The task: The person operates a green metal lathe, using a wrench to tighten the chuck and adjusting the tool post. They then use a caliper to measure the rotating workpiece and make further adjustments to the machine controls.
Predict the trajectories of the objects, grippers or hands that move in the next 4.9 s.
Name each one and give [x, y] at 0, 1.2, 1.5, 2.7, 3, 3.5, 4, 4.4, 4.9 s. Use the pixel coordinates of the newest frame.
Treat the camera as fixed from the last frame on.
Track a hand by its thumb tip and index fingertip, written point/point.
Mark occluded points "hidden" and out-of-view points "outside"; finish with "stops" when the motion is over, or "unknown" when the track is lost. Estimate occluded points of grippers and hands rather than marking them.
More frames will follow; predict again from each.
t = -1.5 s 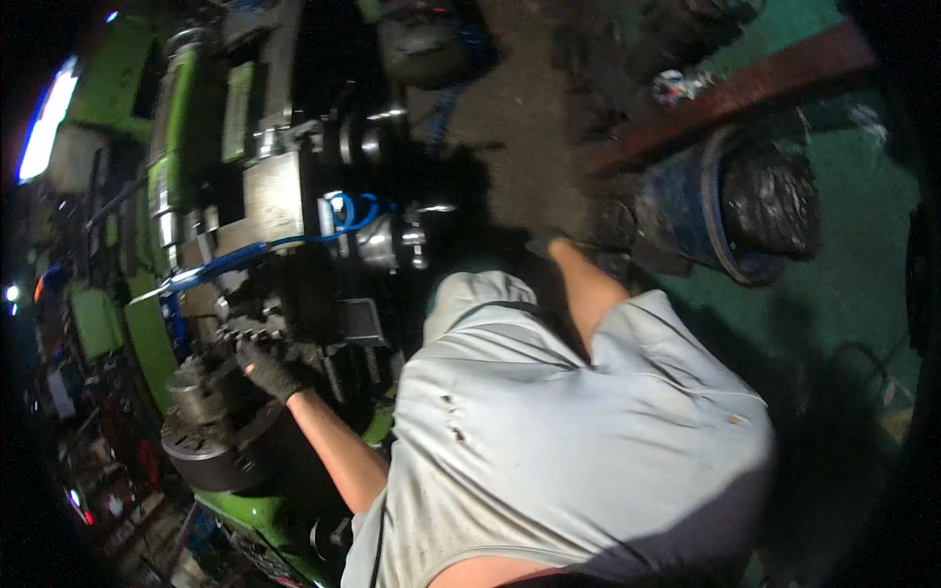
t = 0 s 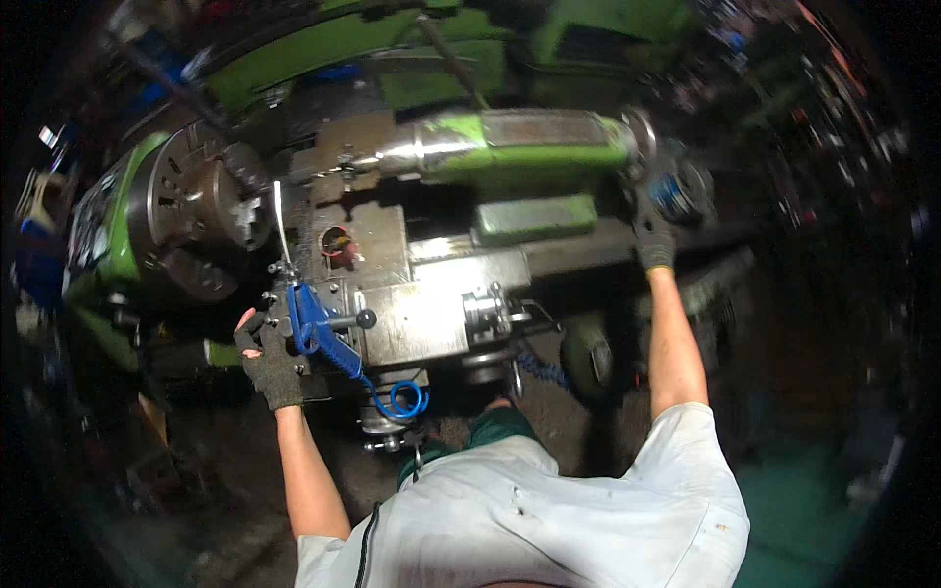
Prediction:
green lathe tailstock: [522, 147] [522, 147] [522, 147] [507, 152] [508, 151] [497, 149] [515, 150] [512, 147] [503, 149]
left hand: [267, 323]/[257, 309] [253, 358]/[245, 353] [254, 337]/[245, 332] [277, 332]/[266, 329] stops
right hand: [639, 219]/[643, 208] [718, 200]/[707, 206] [654, 201]/[651, 193] [636, 117]/[624, 120] [638, 118]/[621, 115] [634, 116]/[616, 120] [642, 141]/[634, 137] [644, 127]/[626, 129] [626, 117]/[607, 124]

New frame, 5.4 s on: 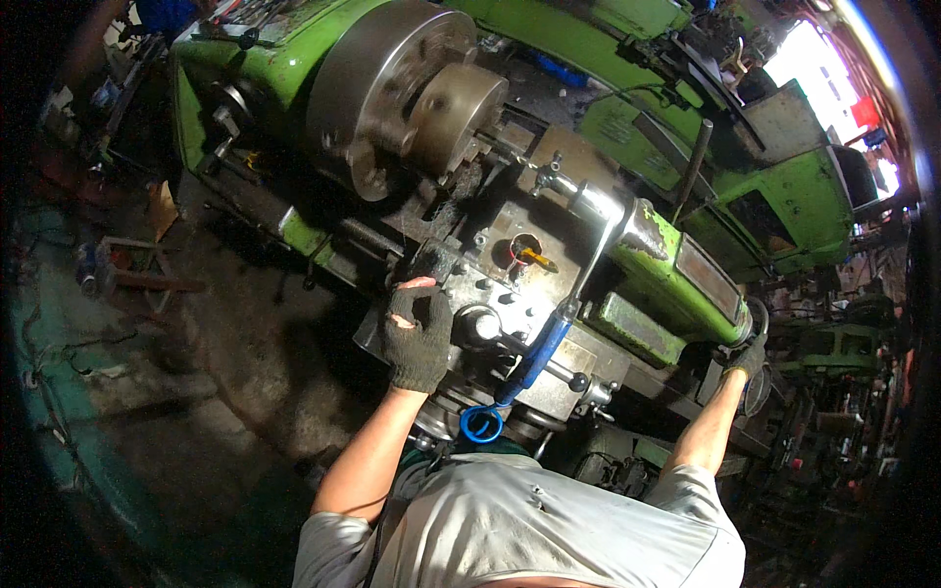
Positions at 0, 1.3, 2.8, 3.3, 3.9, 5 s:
left hand: [443, 298]/[435, 286] [358, 353]/[343, 346] [367, 455]/[357, 450] [370, 455]/[360, 449] [367, 411]/[359, 407] [371, 423]/[364, 421]
right hand: [768, 332]/[753, 327] [710, 349]/[713, 339] [547, 315]/[549, 294] [540, 318]/[540, 295] [567, 321]/[567, 308] [564, 318]/[565, 305]

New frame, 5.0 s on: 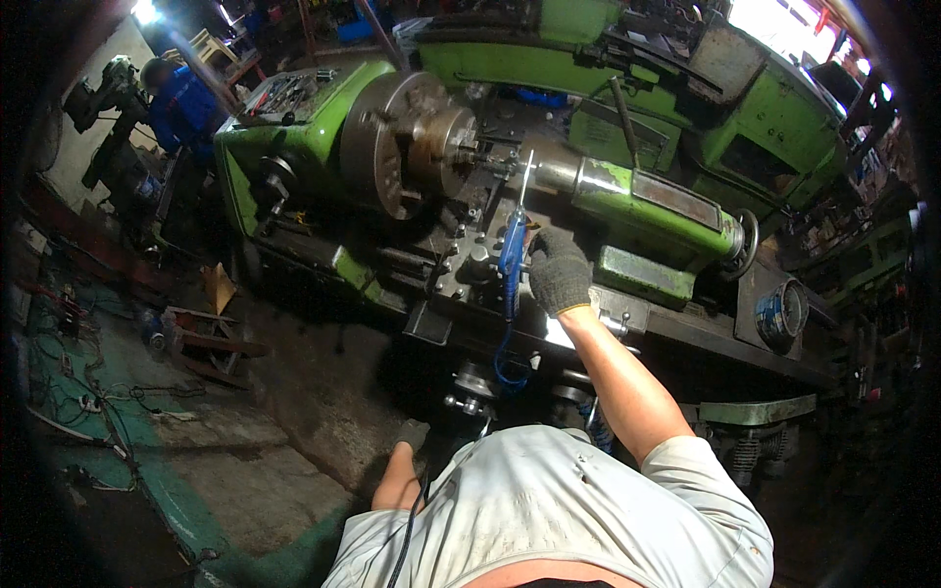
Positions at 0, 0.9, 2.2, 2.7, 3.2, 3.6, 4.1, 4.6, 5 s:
thin lathe control lever with black knob: hidden hidden hidden [359, 293] [364, 294] [364, 310] stops
left hand: [430, 425]/[425, 428] [428, 424]/[428, 426] [386, 357]/[385, 353] [362, 291]/[359, 297] [371, 311]/[362, 302] [382, 325]/[375, 320] [229, 455]/[253, 404] [254, 578]/[281, 551] [330, 506]/[352, 485]
right hand: [540, 249]/[539, 241] [533, 252]/[533, 239] [546, 258]/[543, 254] [568, 269]/[562, 261] [567, 266]/[565, 263] [578, 258]/[572, 242] [576, 249]/[573, 228] [566, 244]/[559, 236] [573, 244]/[566, 232]

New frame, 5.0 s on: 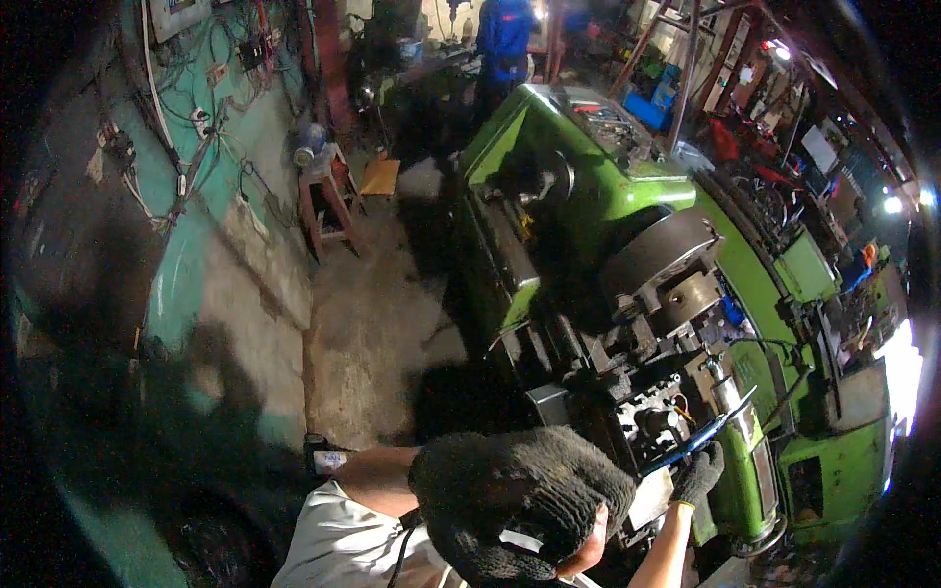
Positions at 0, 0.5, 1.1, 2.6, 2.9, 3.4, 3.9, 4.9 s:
left hand: [531, 555]/[557, 545] [570, 390]/[606, 331] [475, 114]/[452, 75] [460, 88]/[447, 43] [459, 78]/[447, 46] [473, 128]/[458, 110] [458, 359]/[445, 353] [482, 386]/[475, 390]
right hand: [698, 454]/[701, 442] [700, 461]/[704, 449] [703, 460]/[714, 447] [701, 463]/[704, 455] [702, 463]/[705, 456] [702, 459]/[701, 454] [694, 457]/[691, 454] [679, 430]/[706, 419]

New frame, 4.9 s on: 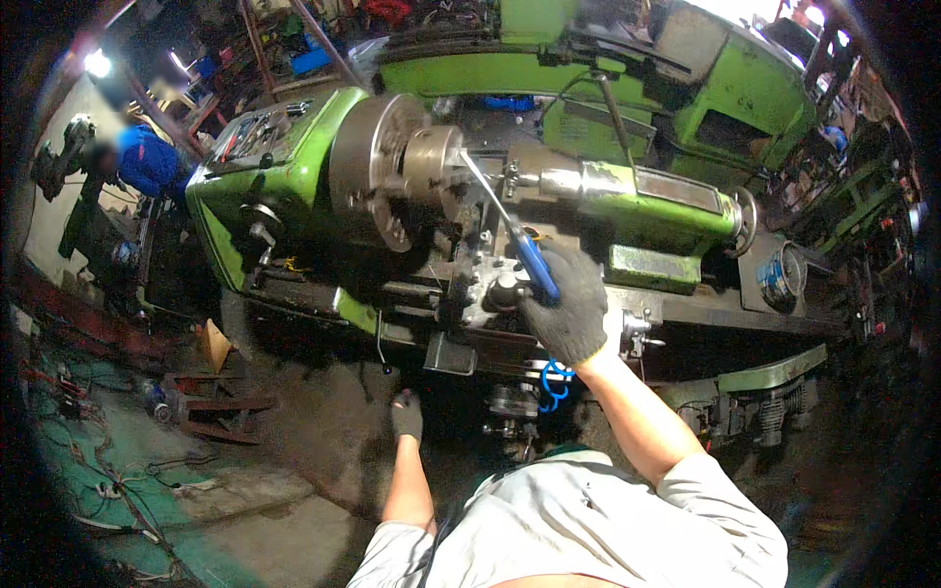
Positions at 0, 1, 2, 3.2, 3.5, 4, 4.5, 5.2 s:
blue air blow gun: [535, 268] [549, 172] [533, 166] [525, 209] [531, 204] [712, 253] [557, 276] [557, 276]
left hand: [411, 391]/[413, 396] [399, 434]/[403, 429] [441, 520]/[430, 519] [445, 513]/[436, 514] [441, 502]/[432, 502] [432, 483]/[424, 484] [412, 401]/[409, 400] [420, 389]/[413, 389]
right hand: [526, 291]/[538, 254] [529, 192]/[528, 187] [512, 186]/[509, 178] [528, 219]/[531, 209] [526, 211]/[533, 197] [699, 240]/[695, 221] [579, 301]/[596, 248] [538, 243]/[545, 236]

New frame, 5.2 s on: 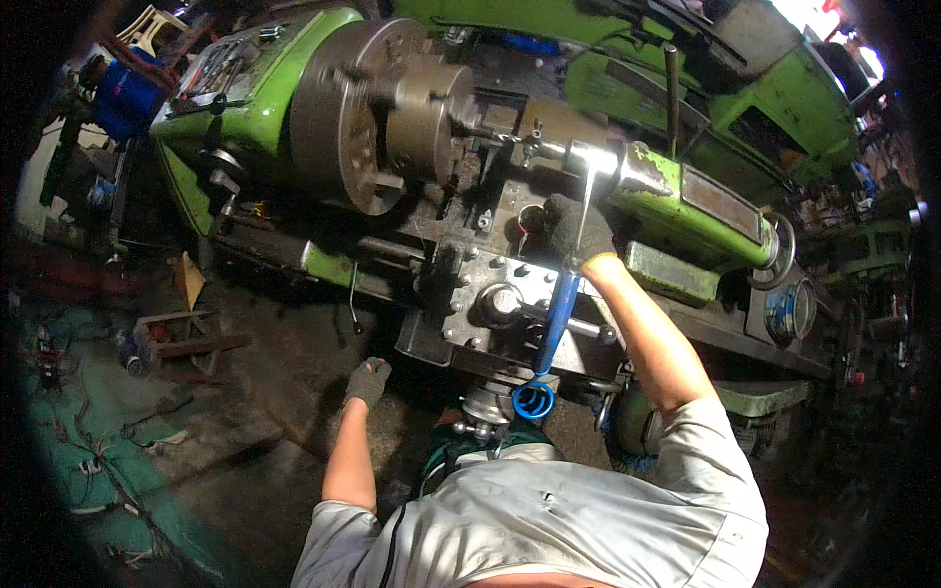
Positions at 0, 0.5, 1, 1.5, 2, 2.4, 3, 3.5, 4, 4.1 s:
yellow-handled brush: [547, 220] [545, 220] [548, 230] [554, 222] [560, 214] [558, 190] [517, 125] [505, 137] stops
left hand: [388, 364]/[381, 361] [419, 293]/[412, 271] [512, 239]/[529, 216] [500, 241]/[519, 220] [483, 216]/[495, 193] [405, 303]/[400, 282] [388, 342]/[383, 332] [397, 329]/[393, 316] [430, 286]/[431, 267] [437, 277]/[437, 256]
right hand: [542, 224]/[551, 214] [558, 228]/[562, 212] [567, 236]/[568, 230] [529, 230]/[535, 217] [596, 223]/[591, 215] [583, 206]/[584, 198] [551, 125]/[555, 116] [544, 164]/[538, 140] [548, 162]/[544, 136] [549, 157]/[546, 135]

